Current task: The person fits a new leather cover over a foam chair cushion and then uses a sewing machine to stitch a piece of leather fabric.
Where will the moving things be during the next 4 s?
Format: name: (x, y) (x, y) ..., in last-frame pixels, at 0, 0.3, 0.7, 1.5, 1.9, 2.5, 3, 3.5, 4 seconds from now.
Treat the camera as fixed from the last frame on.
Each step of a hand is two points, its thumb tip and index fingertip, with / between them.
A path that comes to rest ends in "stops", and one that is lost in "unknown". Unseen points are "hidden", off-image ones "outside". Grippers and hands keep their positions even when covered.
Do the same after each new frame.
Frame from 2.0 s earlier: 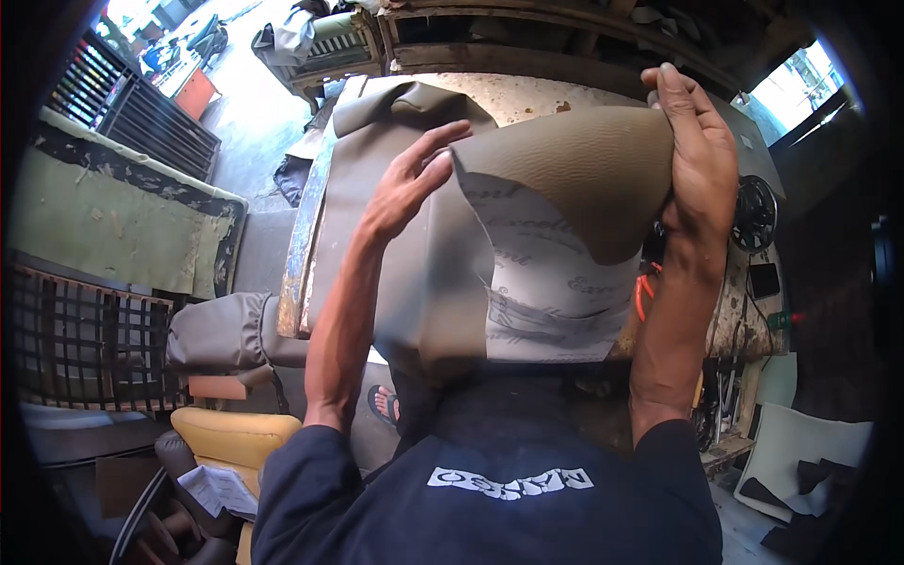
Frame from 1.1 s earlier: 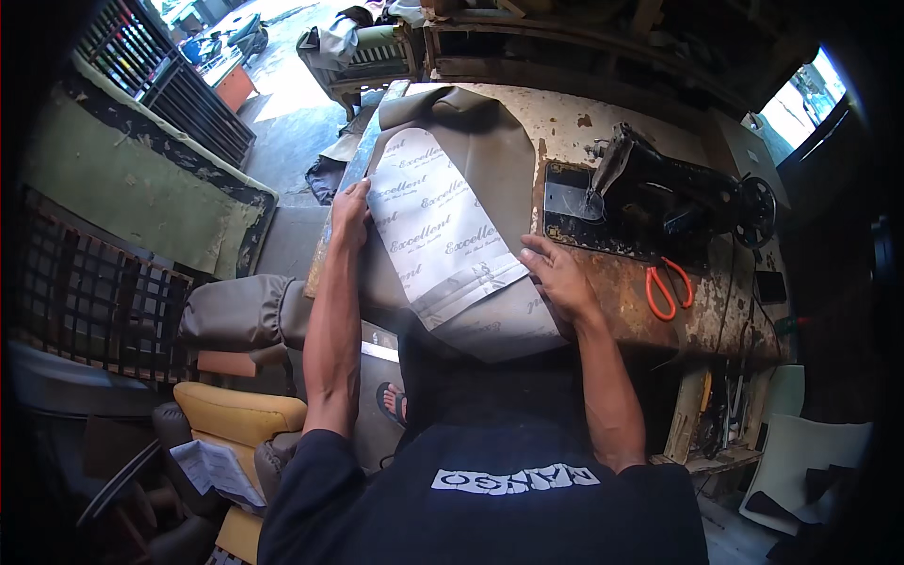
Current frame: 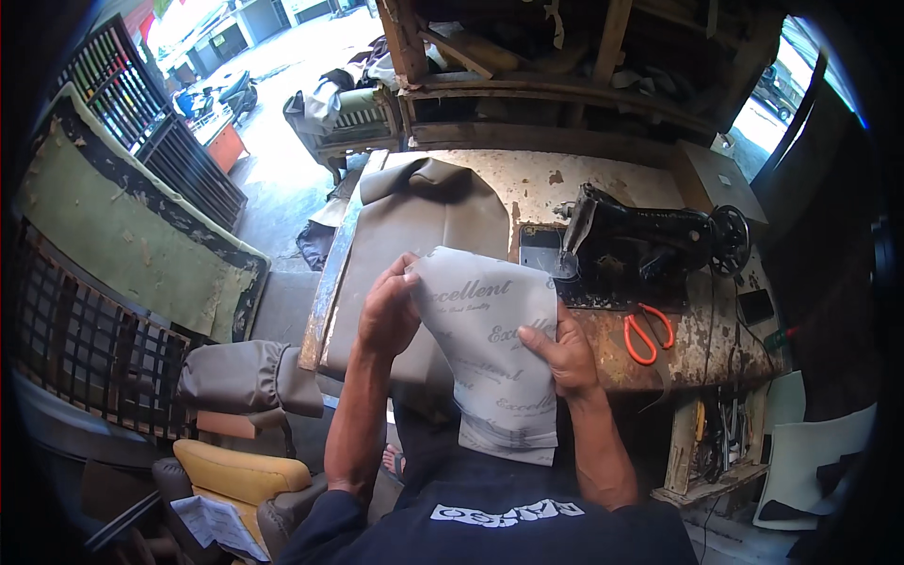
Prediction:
leather strip with white printed backing: (494, 346) (493, 345) (444, 298) (385, 351) (401, 334) (401, 333) (406, 342) (440, 311) (442, 321)
left hand: (411, 275)/(423, 271) (435, 290)/(433, 256) (356, 251)/(352, 225) (269, 454)/(263, 423) (264, 391)/(266, 360) (277, 448)/(272, 402) (296, 475)/(288, 433) (391, 422)/(407, 408) (380, 365)/(360, 342)
right hand: (523, 330)/(521, 292) (520, 331)/(519, 289) (499, 390)/(485, 355) (431, 254)/(433, 233) (495, 306)/(497, 282) (508, 294)/(530, 268) (513, 295)/(533, 270) (418, 437)/(394, 356) (486, 311)/(493, 284)

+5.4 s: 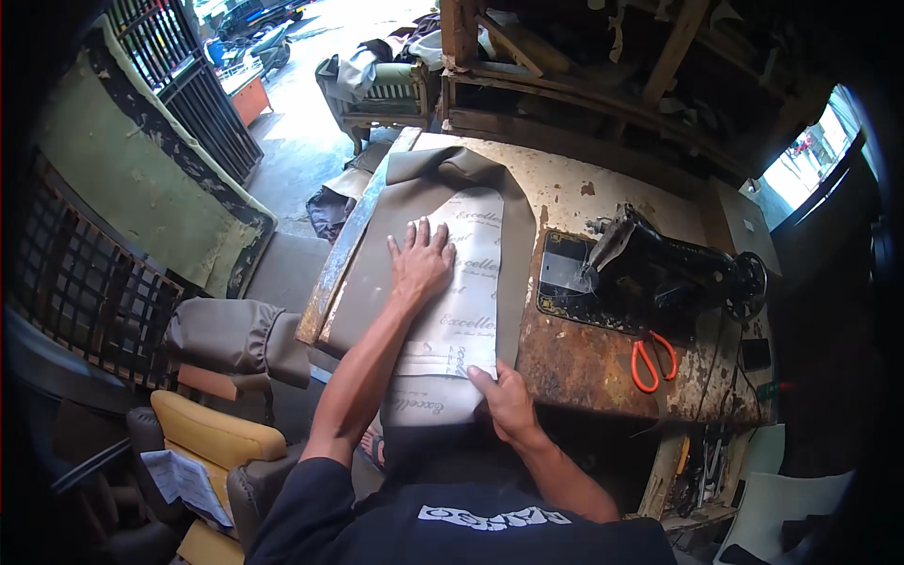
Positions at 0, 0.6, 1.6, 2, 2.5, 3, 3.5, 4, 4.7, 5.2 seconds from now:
leather strip with white printed backing: (449, 322) (451, 377) (441, 371) (425, 410) (527, 475) (521, 522) (491, 436) (508, 430) (538, 351) (598, 354)
large brown leather cover piece: (410, 233) (437, 271) (478, 257) (447, 290) (341, 405) (245, 320) (488, 298) (483, 297) (449, 258) (460, 260)
left hand: (451, 249)/(439, 225) (446, 341)/(442, 305) (425, 219)/(400, 219) (396, 223)/(389, 207) unknown
right hand: (472, 369)/(466, 359) (493, 336)/(501, 320) (440, 315)/(451, 285) (467, 356)/(456, 344) (515, 414)/(511, 288) (453, 466)/(425, 391) (521, 363)/(515, 382) (555, 367)/(551, 386) (575, 204)/(574, 208) (710, 321)/(722, 241)

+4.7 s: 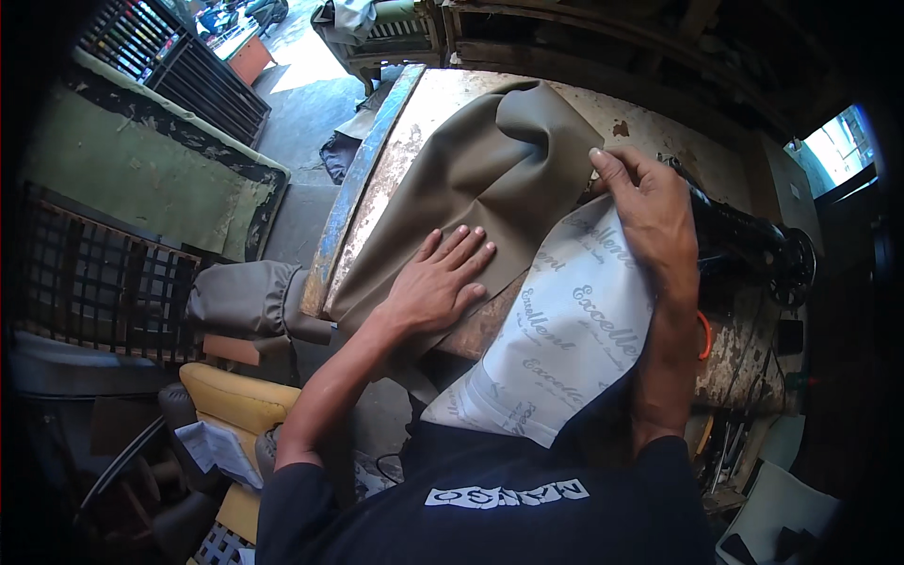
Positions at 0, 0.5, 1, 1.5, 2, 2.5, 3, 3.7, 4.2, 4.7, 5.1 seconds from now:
leather strip with white printed backing: (558, 332) (622, 384) (568, 233) (490, 199) (468, 183) (470, 177) (475, 174) (482, 169) (486, 166) stops
large brown leather cover piece: (459, 212) (477, 207) (442, 216) (407, 220) (404, 221) (401, 235) (406, 232) (420, 214) (422, 208) stops
left hand: (483, 287)/(491, 245) (527, 115)/(516, 113) (541, 163)/(564, 146) (457, 118)/(446, 121) (482, 143)/(490, 124) (487, 186)/(501, 181) (492, 191)/(510, 182) (502, 183)/(508, 176) (500, 185)/(509, 176) (500, 191)/(512, 182) (499, 195)/(513, 186)
right hand: (606, 155)/(605, 158) (767, 382)/(803, 262) outside (506, 241)/(524, 220) (475, 239)/(504, 214) (474, 253)/(488, 232) stops

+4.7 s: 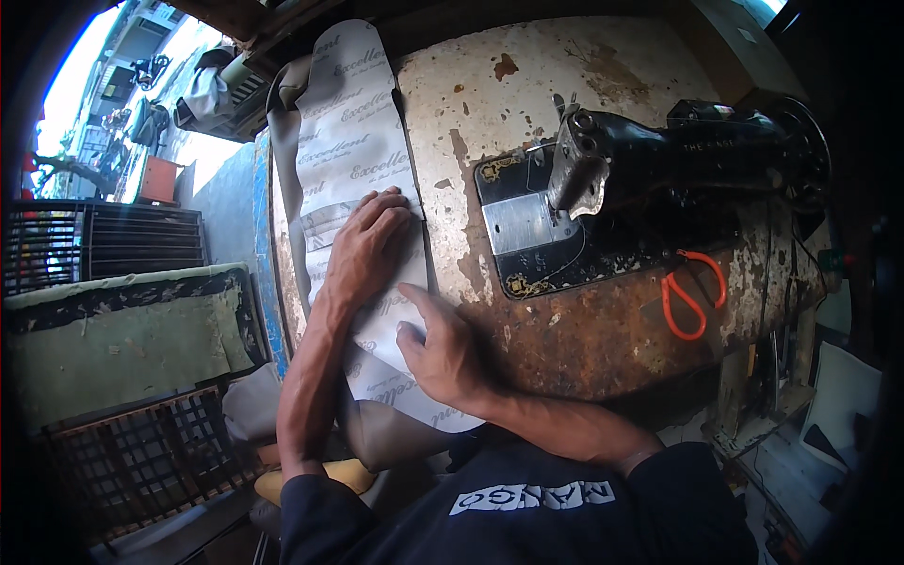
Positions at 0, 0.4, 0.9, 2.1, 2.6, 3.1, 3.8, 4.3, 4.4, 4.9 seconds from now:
leather strip with white printed backing: (364, 215) (363, 214) (370, 239) (417, 282) (453, 261) (484, 242) (490, 234) (501, 223) (484, 230) (483, 231)
large brown leather cover piece: (336, 290) (332, 290) (297, 218) (323, 285) (340, 255) (371, 244) (368, 230) (381, 224) (368, 238) (368, 239)
left hand: (402, 228)/(407, 213) (403, 232)/(411, 215) (404, 246)/(412, 221) (463, 315)/(469, 274) (492, 286)/(504, 249) (527, 267)/(539, 228) (530, 274)/(552, 222) (535, 271)/(559, 221) (529, 274)/(551, 222) unknown
right hand: (409, 324)/(409, 286) (410, 324)/(410, 286) (416, 416)/(406, 381) (505, 357)/(517, 335) (520, 319)/(532, 324) (557, 302)/(574, 303) (569, 270)/(576, 267) (788, 49)/(794, 59) (772, 67)/(777, 79) (832, 169)/(824, 160)

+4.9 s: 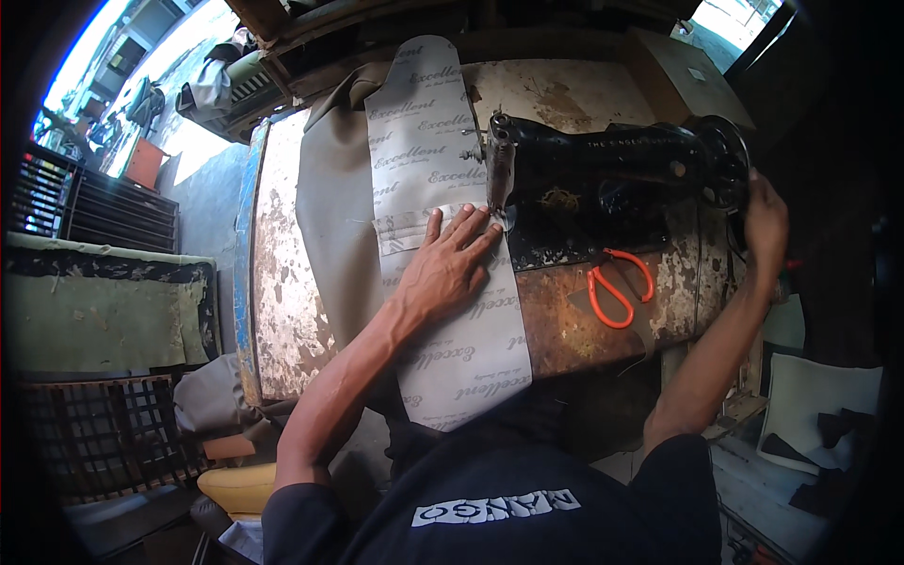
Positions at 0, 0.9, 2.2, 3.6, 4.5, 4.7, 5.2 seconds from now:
leather strip with white printed backing: (438, 227) (436, 228) (442, 232) (458, 241) (446, 244) (444, 238) (439, 229)
large brown leather cover piece: (340, 223) (340, 223) (342, 214) (380, 213) (367, 219) (356, 224) (353, 217)
right hand: (763, 176)/(758, 172) (503, 159)/(495, 136) (578, 179)/(585, 165) (519, 424)/(505, 410) (528, 419)/(512, 410) (532, 417)/(514, 407) (535, 407)/(517, 393)

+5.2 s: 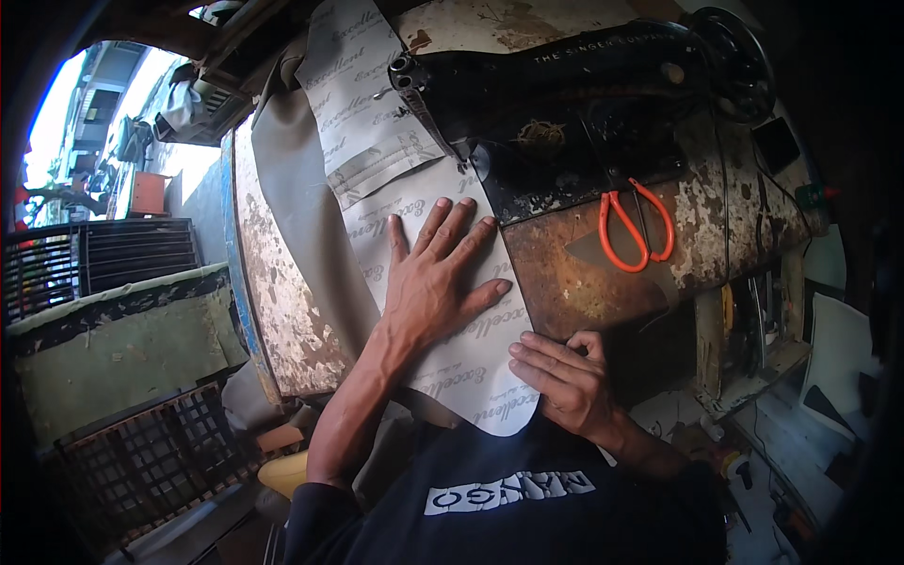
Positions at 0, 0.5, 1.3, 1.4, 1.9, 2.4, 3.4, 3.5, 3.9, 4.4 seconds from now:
leather strip with white printed backing: (403, 198) (395, 172) (386, 150) (388, 144) (383, 135) (362, 122) (376, 140) (375, 135) (387, 142) (392, 148)
large brown leather cover piece: (308, 212) (303, 196) (298, 171) (297, 169) (299, 167) (278, 148) (292, 178) (294, 175) (298, 175) (302, 176)
left hand: (501, 285)/(487, 222) (486, 257)/(474, 194) (471, 215)/(441, 166) (471, 206)/(439, 160) (467, 194)/(423, 139) (469, 304)/(457, 232) (438, 259)/(449, 235) (448, 256)/(455, 235) (466, 289)/(488, 243) (456, 290)/(489, 246)
right hand: (544, 376)/(519, 364) (535, 347)/(508, 337) (519, 304)/(491, 293) (518, 295)/(490, 284) (511, 275)/(480, 262) (500, 258)/(464, 236) (489, 279)/(487, 253) (494, 279)/(492, 256) (495, 317)/(503, 293) (491, 320)/(500, 300)

